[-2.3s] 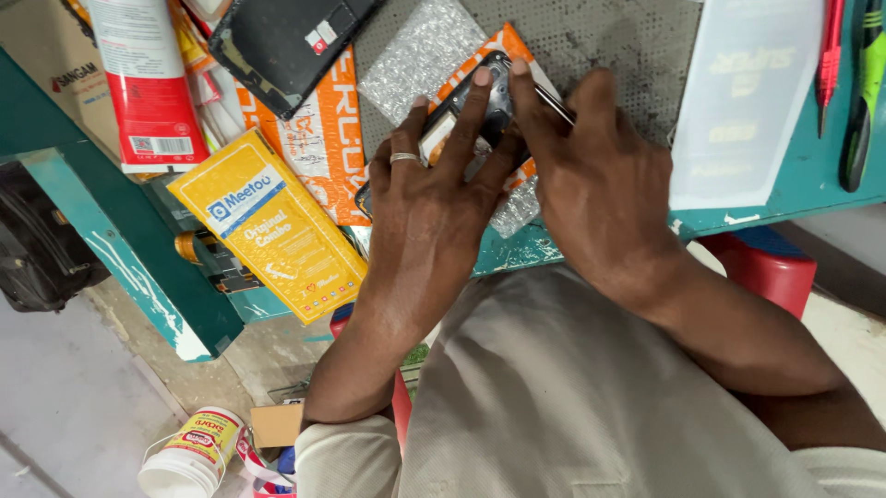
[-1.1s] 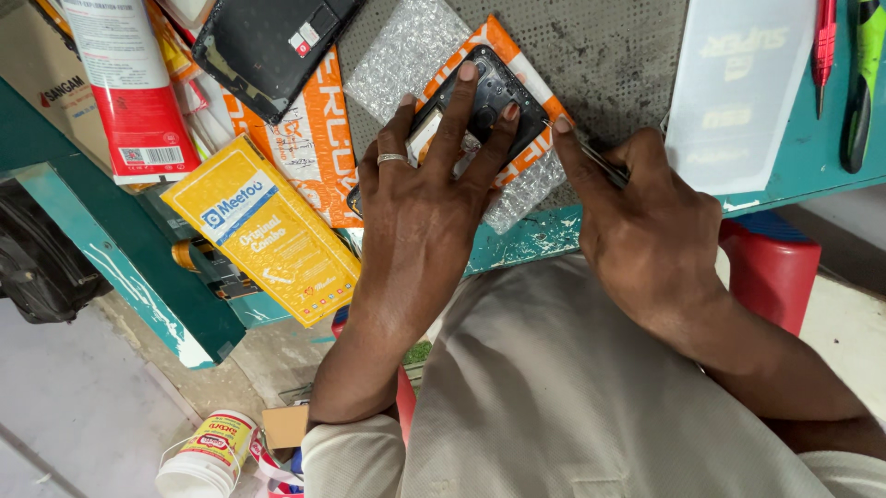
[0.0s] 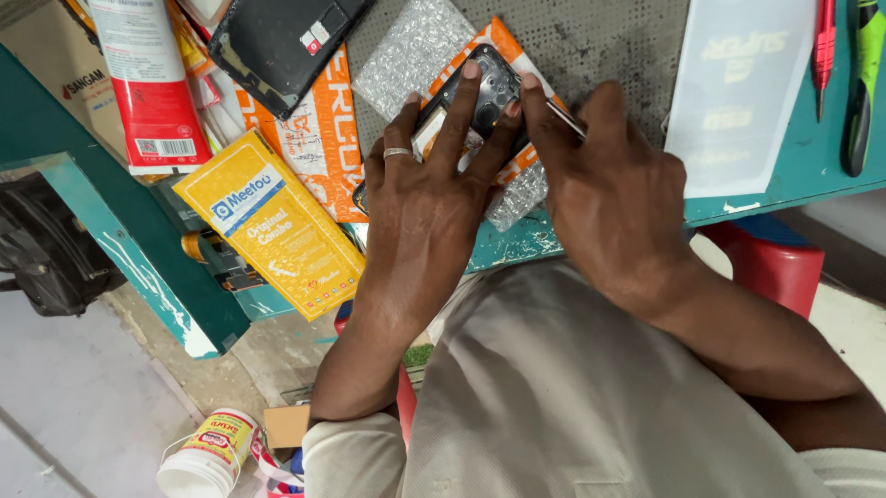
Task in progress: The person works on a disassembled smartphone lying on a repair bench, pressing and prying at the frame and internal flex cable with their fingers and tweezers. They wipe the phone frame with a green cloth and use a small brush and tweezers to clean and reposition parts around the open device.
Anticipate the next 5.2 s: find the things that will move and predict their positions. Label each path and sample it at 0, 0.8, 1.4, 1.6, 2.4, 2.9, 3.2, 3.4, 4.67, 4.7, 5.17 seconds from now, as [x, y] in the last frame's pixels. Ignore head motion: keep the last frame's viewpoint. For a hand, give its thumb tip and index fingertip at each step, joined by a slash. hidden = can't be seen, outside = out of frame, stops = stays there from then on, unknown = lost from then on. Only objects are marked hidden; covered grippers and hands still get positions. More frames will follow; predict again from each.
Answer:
metal tweezers: [570, 122] [633, 88] [634, 97] stops
green and black toothbrush: [868, 58] [868, 58] [815, 34] [598, 108] [638, 168] [607, 154] [606, 138] [598, 135] [661, 190] [665, 184] [737, 67]
left hand: [500, 177]/[513, 113] [493, 183]/[514, 116] [497, 176]/[516, 110] [497, 179]/[517, 108] [498, 170]/[521, 114] [502, 171]/[519, 113] [502, 173]/[517, 115] [501, 176]/[515, 114] [494, 181]/[517, 121] [493, 181]/[517, 122] [482, 199]/[429, 88]
right hand: [573, 161]/[535, 89] [607, 99]/[622, 60] [813, 93]/[806, 23] [600, 132]/[554, 79] [635, 194]/[588, 130] [601, 177]/[560, 117] [586, 152]/[545, 91] [592, 158]/[548, 98] [681, 202]/[641, 160] [703, 203]/[664, 167] [679, 75]/[693, 25]

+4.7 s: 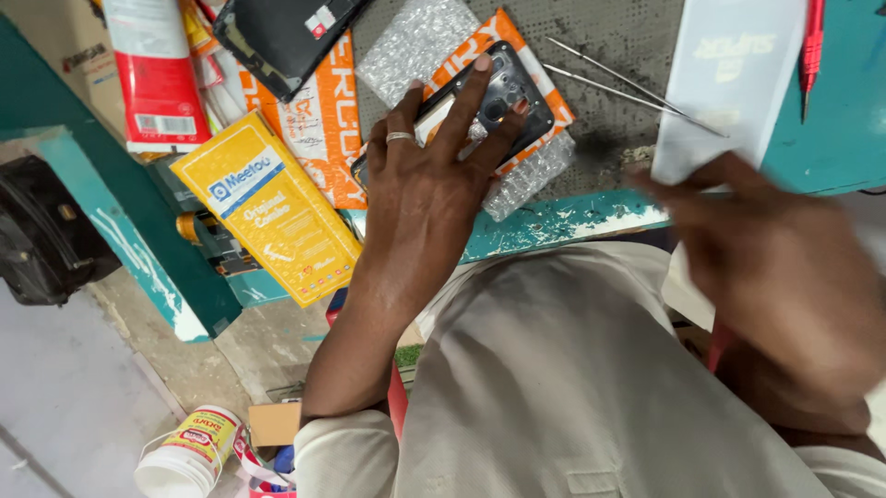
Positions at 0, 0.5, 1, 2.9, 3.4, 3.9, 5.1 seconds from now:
disassembled black smartphone: [453, 119] [455, 121] [437, 125] [466, 90] [458, 91] stops
orange and white packet: [465, 112] [464, 115] [450, 121] [466, 93] [461, 97] stops
bubble wrap sleeve: [464, 102] [464, 102] [468, 98] [546, 127] [554, 132] hidden [563, 144]
green and black toothbrush: [657, 180] [729, 67] [730, 93] [721, 86] hidden hidden hidden
small dark bottle: hidden hidden hidden hidden [644, 66] [605, 89] [587, 77]
left hand: [491, 175]/[516, 117] [479, 192]/[432, 77] [405, 167]/[409, 39] [534, 189]/[545, 83] [498, 202]/[513, 169] stops
right hand: [693, 202]/[657, 165] [673, 75]/[688, 26] [632, 146]/[660, 77] unknown

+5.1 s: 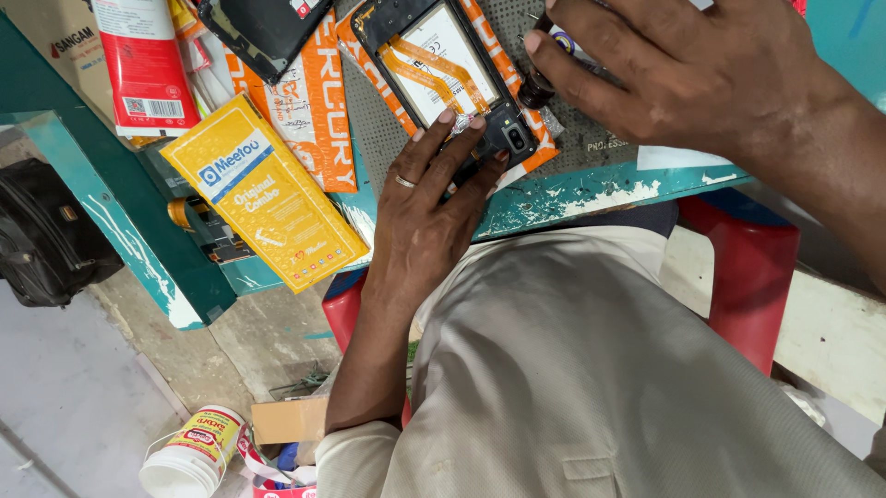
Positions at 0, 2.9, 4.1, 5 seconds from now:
metal tweezers: [551, 39] [551, 39] [551, 39] [633, 68]
left hand: [489, 186]/[504, 158] [481, 192]/[502, 160] [462, 194]/[454, 171] [499, 214]/[483, 198]

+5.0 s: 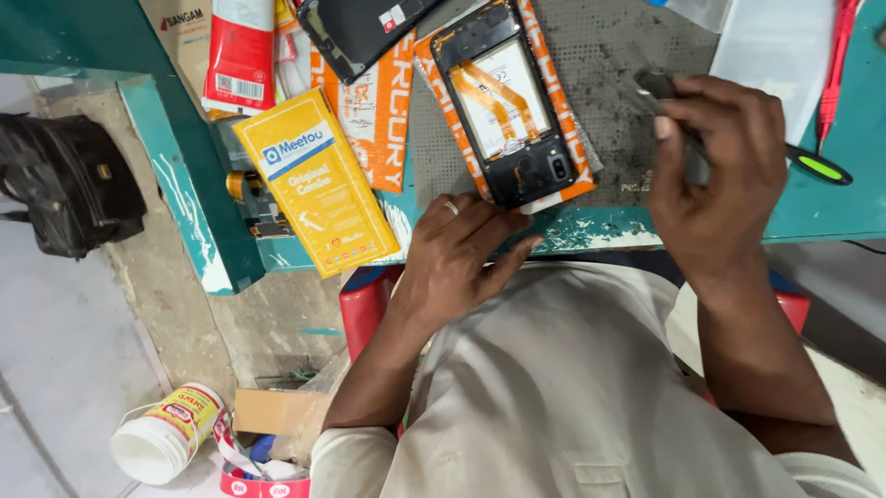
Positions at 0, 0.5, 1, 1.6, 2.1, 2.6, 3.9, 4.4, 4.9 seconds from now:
metal tweezers: [685, 127] outside [813, 130] [610, 171] [585, 196] [570, 212] [620, 198] [611, 181] [611, 193]
light green cloth: hidden hidden hidden [548, 133] [529, 165] [547, 174] [375, 123] stops
left hand: [531, 239]/[519, 221] [608, 267]/[602, 245] [584, 258]/[579, 233] [519, 151]/[540, 157] [531, 173]/[539, 158] [537, 194]/[546, 188] [535, 205]/[545, 160] stops
right hand: [667, 120]/[672, 111] outside outside [608, 199]/[613, 185] [585, 212]/[583, 198] [592, 221]/[576, 217] [606, 211]/[579, 167] [599, 206]/[574, 153] [600, 207]/[570, 160]

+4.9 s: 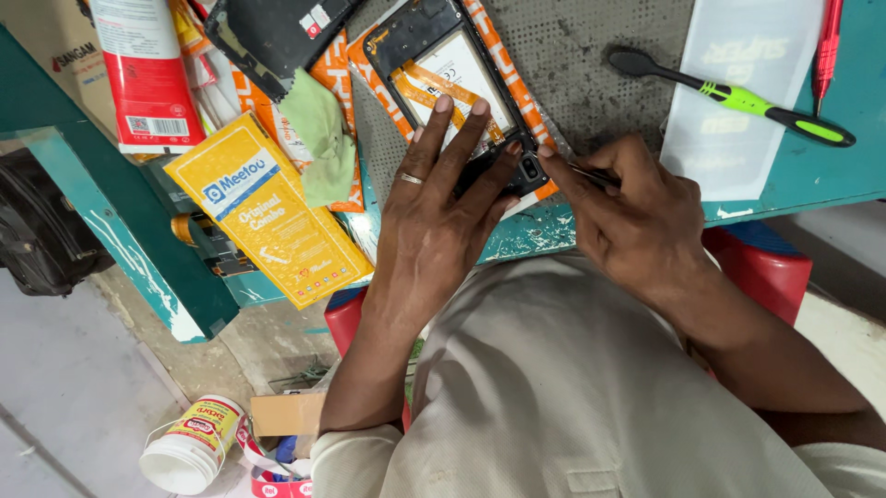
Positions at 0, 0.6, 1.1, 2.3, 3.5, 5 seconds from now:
metal tweezers: [592, 173] [595, 164] [591, 173] [589, 172] [608, 191] [571, 136]
right hand: [582, 190]/[542, 146] [583, 178]/[545, 135] [580, 183]/[538, 148] [583, 191]/[542, 154] [595, 204]/[555, 177] [560, 168]/[521, 103]

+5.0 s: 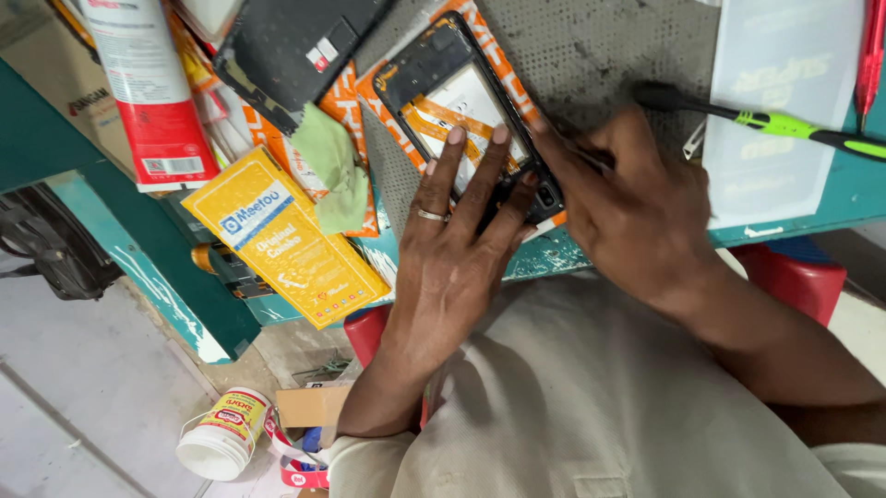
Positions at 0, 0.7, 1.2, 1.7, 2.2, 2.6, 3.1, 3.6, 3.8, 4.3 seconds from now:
metal tweezers: [588, 152] [589, 160] [581, 163] [576, 137] [566, 119] [568, 115] [561, 103] [561, 109] [577, 133] [559, 139]
left hand: [524, 227]/[526, 178] [521, 225]/[526, 176] [522, 225]/[528, 175] [523, 223]/[526, 176] [526, 227]/[527, 180] [525, 226]/[525, 177] [529, 224]/[529, 175] [540, 224]/[485, 109] [538, 231]/[486, 118] [532, 242]/[486, 129]
right hand: [578, 183]/[536, 122] [587, 177]/[541, 138] [574, 187]/[535, 134] [569, 170]/[531, 108] [557, 140]/[515, 89] [552, 133]/[514, 88] [547, 123]/[512, 87] [552, 131]/[511, 88] [561, 156]/[517, 103] [550, 163]/[505, 110]

